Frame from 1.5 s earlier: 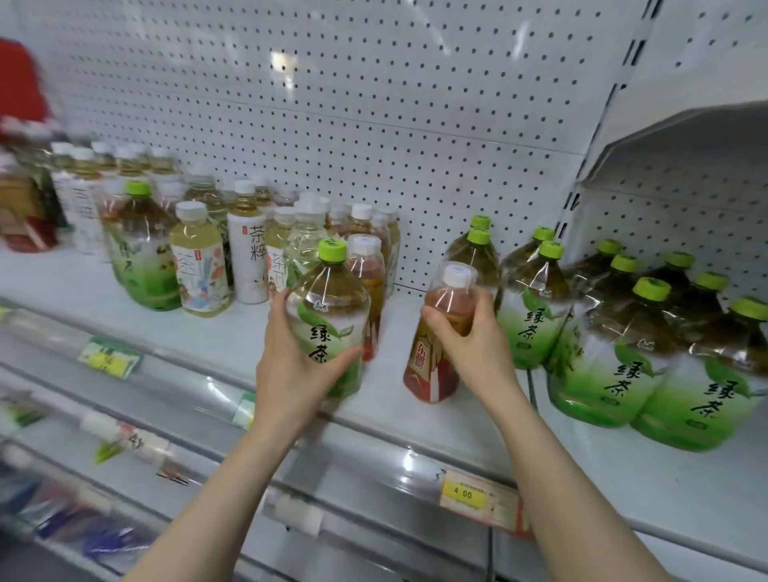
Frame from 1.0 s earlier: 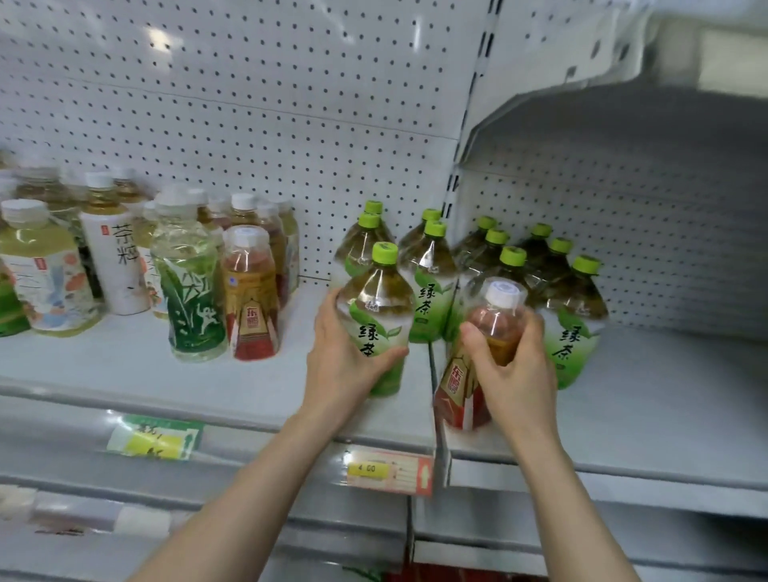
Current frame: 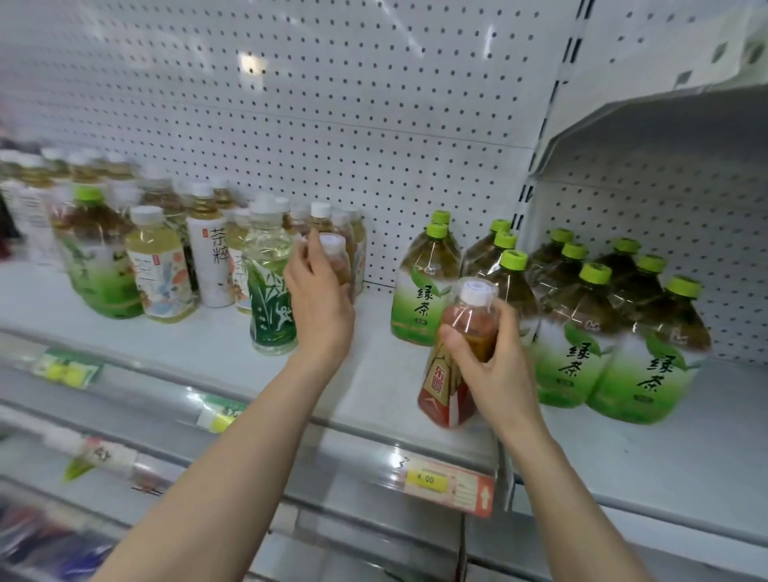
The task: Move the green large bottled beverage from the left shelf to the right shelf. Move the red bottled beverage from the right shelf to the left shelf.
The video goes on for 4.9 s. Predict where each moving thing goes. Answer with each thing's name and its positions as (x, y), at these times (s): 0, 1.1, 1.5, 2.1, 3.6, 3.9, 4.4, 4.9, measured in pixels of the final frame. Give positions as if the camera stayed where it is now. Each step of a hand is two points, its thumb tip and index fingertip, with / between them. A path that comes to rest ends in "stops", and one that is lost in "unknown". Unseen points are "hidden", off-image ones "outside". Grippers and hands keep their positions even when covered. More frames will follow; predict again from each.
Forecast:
red and gold drink bottle: (460, 354) (392, 375) (118, 415) outside (75, 282) (95, 285) (85, 270) (104, 261)
red and gold drink bottle: (337, 276) (276, 374) outside outside (48, 241) stops
large green tea bottle: (102, 254) (102, 254) (102, 254) (102, 254) (102, 254) (89, 261) outside outside
left hand: (339, 287)/(308, 231) (296, 363)/(277, 336) outside outside (89, 241)/(71, 171) (64, 274)/(55, 196) outside outside
right hand: (442, 334)/(472, 301) (385, 342)/(403, 308) (59, 386)/(101, 347) outside (33, 247)/(65, 234) (67, 250)/(77, 234) (36, 250)/(84, 229) (62, 232)/(110, 217)

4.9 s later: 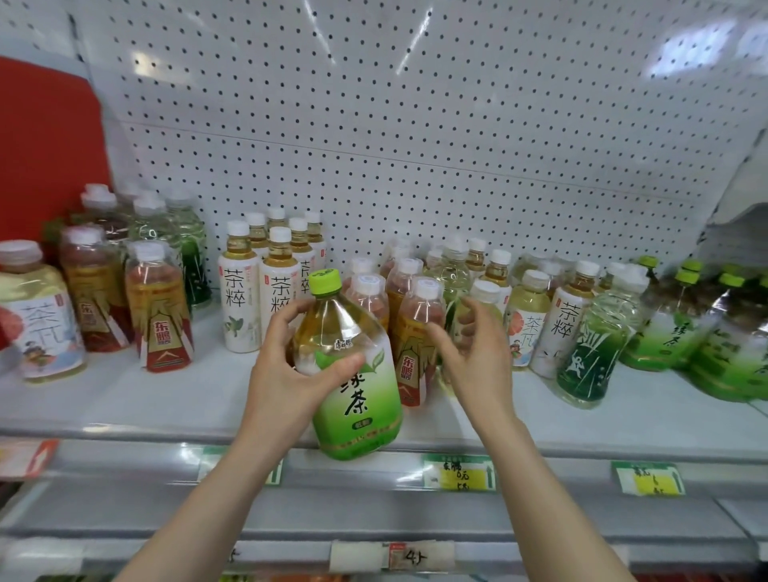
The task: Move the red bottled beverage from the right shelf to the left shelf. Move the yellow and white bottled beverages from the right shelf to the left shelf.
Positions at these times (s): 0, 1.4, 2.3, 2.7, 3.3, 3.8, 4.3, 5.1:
large green tea bottle: (347, 367) outside (717, 343) stops
yellow tea bottle with fruit label: (475, 326) outside outside outside (726, 356) outside stops
clear sports bottle with green label: (599, 338) (599, 338) (599, 338) (599, 338) (539, 337) (560, 297) stops
white-label tea bottle: hidden hidden (767, 311) (767, 311) (767, 311) (642, 321) (679, 357) (651, 361)
white-label tea bottle: hidden hidden hidden hidden (602, 322) (602, 322) (597, 331) (586, 321)
red and gold drink bottle: hidden hidden hidden hidden hidden hidden (622, 329) (583, 325)
left hand: (363, 363)/(321, 300) outside/(758, 318) (746, 363)/(672, 303) (691, 340)/(685, 307) (560, 342)/(518, 304) (601, 287)/(567, 263) (612, 316)/(600, 299) (611, 321)/(579, 297)
right hand: (431, 322)/(462, 299) outside outside outside (653, 358)/(673, 326) (644, 274)/(649, 249) (593, 279)/(592, 275) (587, 291)/(586, 265)

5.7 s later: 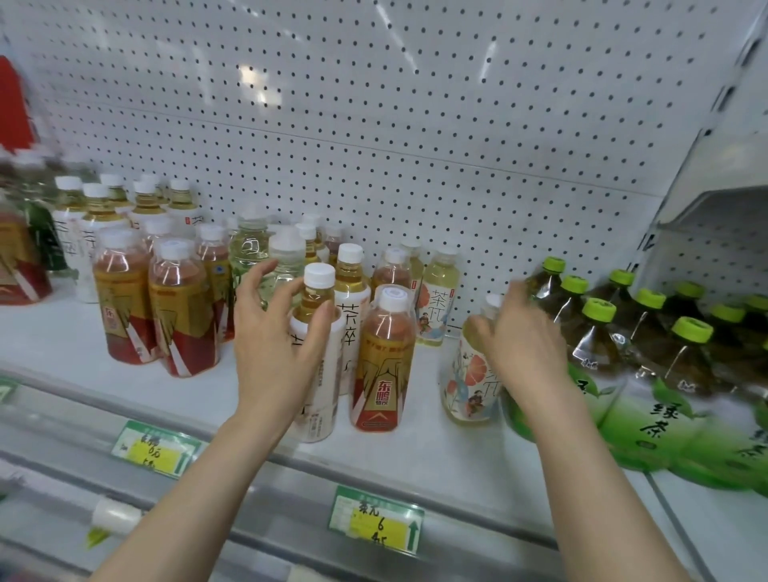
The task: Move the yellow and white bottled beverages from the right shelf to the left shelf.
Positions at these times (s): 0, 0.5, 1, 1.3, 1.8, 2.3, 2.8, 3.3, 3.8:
yellow tea bottle with fruit label: (475, 366) (433, 313) (432, 310) (441, 305) stops
red and gold drink bottle: (384, 360) (384, 360) (384, 360) (380, 359) (474, 382) (491, 388) (492, 380) (497, 383) (330, 468)
red and gold drink bottle: (391, 276) (391, 276) (391, 276) (391, 276) (391, 276) (408, 304) (455, 389) (450, 392) (172, 489)
left hand: (327, 303)/(311, 282) (321, 303)/(316, 280) (321, 305)/(317, 279) (319, 305)/(315, 280) (407, 329)/(400, 271) (413, 291)/(407, 246) (462, 310)/(444, 279) (465, 389)/(423, 349) (201, 427)/(216, 384)
right hand: (479, 310)/(513, 287) (424, 268)/(450, 263) (412, 293)/(445, 277) (363, 319)/(393, 293) (452, 356)/(508, 316) (473, 363)/(531, 317) (474, 361)/(527, 317) (502, 349)/(505, 332) (319, 398)/(330, 386)

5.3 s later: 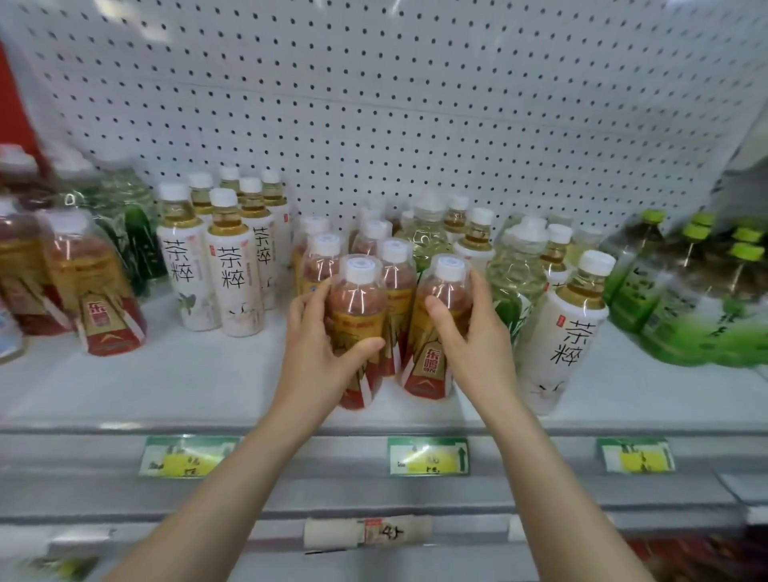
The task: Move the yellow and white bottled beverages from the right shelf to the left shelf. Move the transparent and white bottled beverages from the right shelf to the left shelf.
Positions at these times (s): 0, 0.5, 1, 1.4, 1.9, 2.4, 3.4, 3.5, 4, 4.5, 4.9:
clear sports bottle with green label: (426, 238) (426, 238) (426, 238) (431, 226) (409, 107) (310, 143) (429, 201) (479, 232) (632, 305) (584, 294) (567, 297)
yellow tea bottle with fruit label: hidden hidden hidden hidden hidden hidden (568, 222) (621, 253) (634, 316) (575, 304) (562, 283)
left hand: (379, 343)/(339, 279) (376, 343)/(337, 273) (377, 314)/(343, 248) (368, 305)/(346, 243) (434, 108)/(410, 95) (310, 91)/(318, 117) (437, 149)/(457, 168) (499, 186)/(492, 188) (668, 297)/(631, 260) (646, 282)/(537, 244) (606, 290)/(542, 247)
right hand: (429, 297)/(464, 257) (428, 297)/(469, 262) (430, 203)/(457, 184) (422, 174)/(453, 162) outside (402, 232)/(413, 216) (675, 31)/(615, 98) (729, 68)/(660, 133) (660, 251)/(671, 254) (594, 269)/(592, 241) (539, 234)/(537, 217)

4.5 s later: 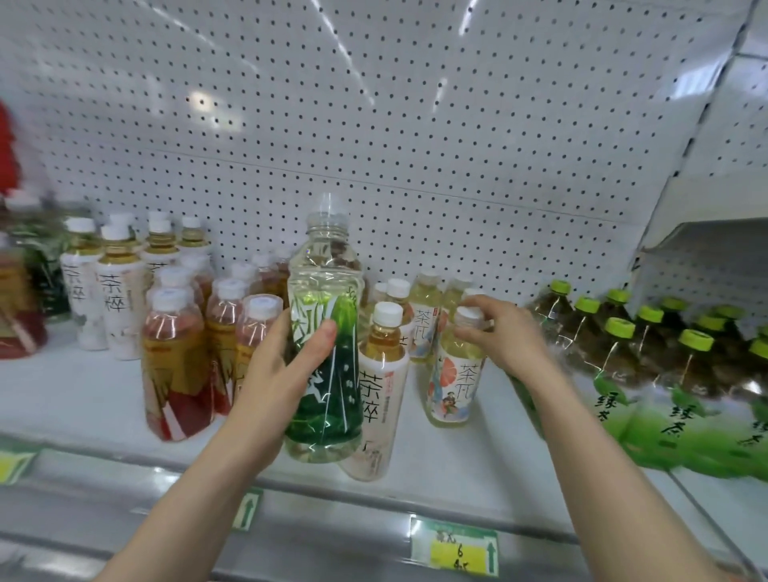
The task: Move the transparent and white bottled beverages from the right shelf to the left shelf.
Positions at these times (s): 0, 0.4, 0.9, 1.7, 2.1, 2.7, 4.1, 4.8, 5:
white-label tea bottle: (378, 394) (378, 394) (378, 394) (253, 371) (26, 342) (48, 305) (39, 285) stops
clear sports bottle with green label: (324, 336) (320, 338) (308, 348) (51, 412) outside outside outside outside outside
yellow tea bottle with fruit label: (456, 367) (459, 345) (468, 337) (468, 337) hidden hidden hidden hidden hidden
red and gold drink bottle: (12, 300) (12, 300) (12, 300) (12, 300) (12, 300) (12, 300) outside outside outside
left hand: (333, 323)/(316, 288) (328, 331)/(318, 290) (322, 345)/(308, 309) (13, 413)/(62, 363) outside outside outside outside outside
right hand: (451, 328)/(461, 301) (423, 292)/(428, 276) (434, 286)/(417, 293) (191, 327)/(256, 283) outside/(18, 260) outside/(63, 258) outside/(4, 206) outside outside

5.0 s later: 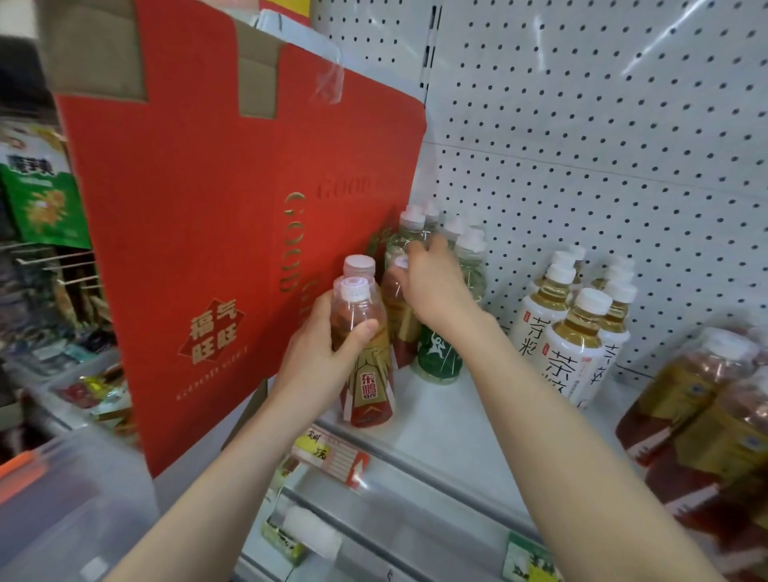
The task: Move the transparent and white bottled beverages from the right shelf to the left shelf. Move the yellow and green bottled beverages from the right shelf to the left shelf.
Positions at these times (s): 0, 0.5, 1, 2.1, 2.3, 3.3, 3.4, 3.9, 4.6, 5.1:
clear sports bottle with green label: (451, 318) (451, 318) (451, 318) (451, 318) (451, 318) (392, 287) (389, 286) (400, 269) hidden hidden
red and gold drink bottle: (362, 354) (378, 360) (536, 406) (676, 427) (669, 416) stops
red and gold drink bottle: (401, 312) (440, 359) (659, 452) (742, 502) (739, 502) (728, 489) stops
yellow tea bottle with fruit label: (359, 274) (359, 274) (359, 274) (359, 274) (359, 274) (358, 336) (359, 335) (424, 354) outside outside
left hand: (370, 319)/(348, 282) (394, 329)/(381, 287) (577, 383)/(552, 324) (719, 415)/(680, 344) (674, 416)/(678, 352) (374, 346)/(347, 286) (374, 347)/(347, 285) (447, 369)/(424, 298) outside outside
right hand: (395, 266)/(410, 255) (439, 310)/(455, 275) (707, 389)/(726, 341) outside (750, 447)/outside (375, 262)/(406, 246) (373, 261)/(408, 246) (434, 310)/(440, 294) unknown

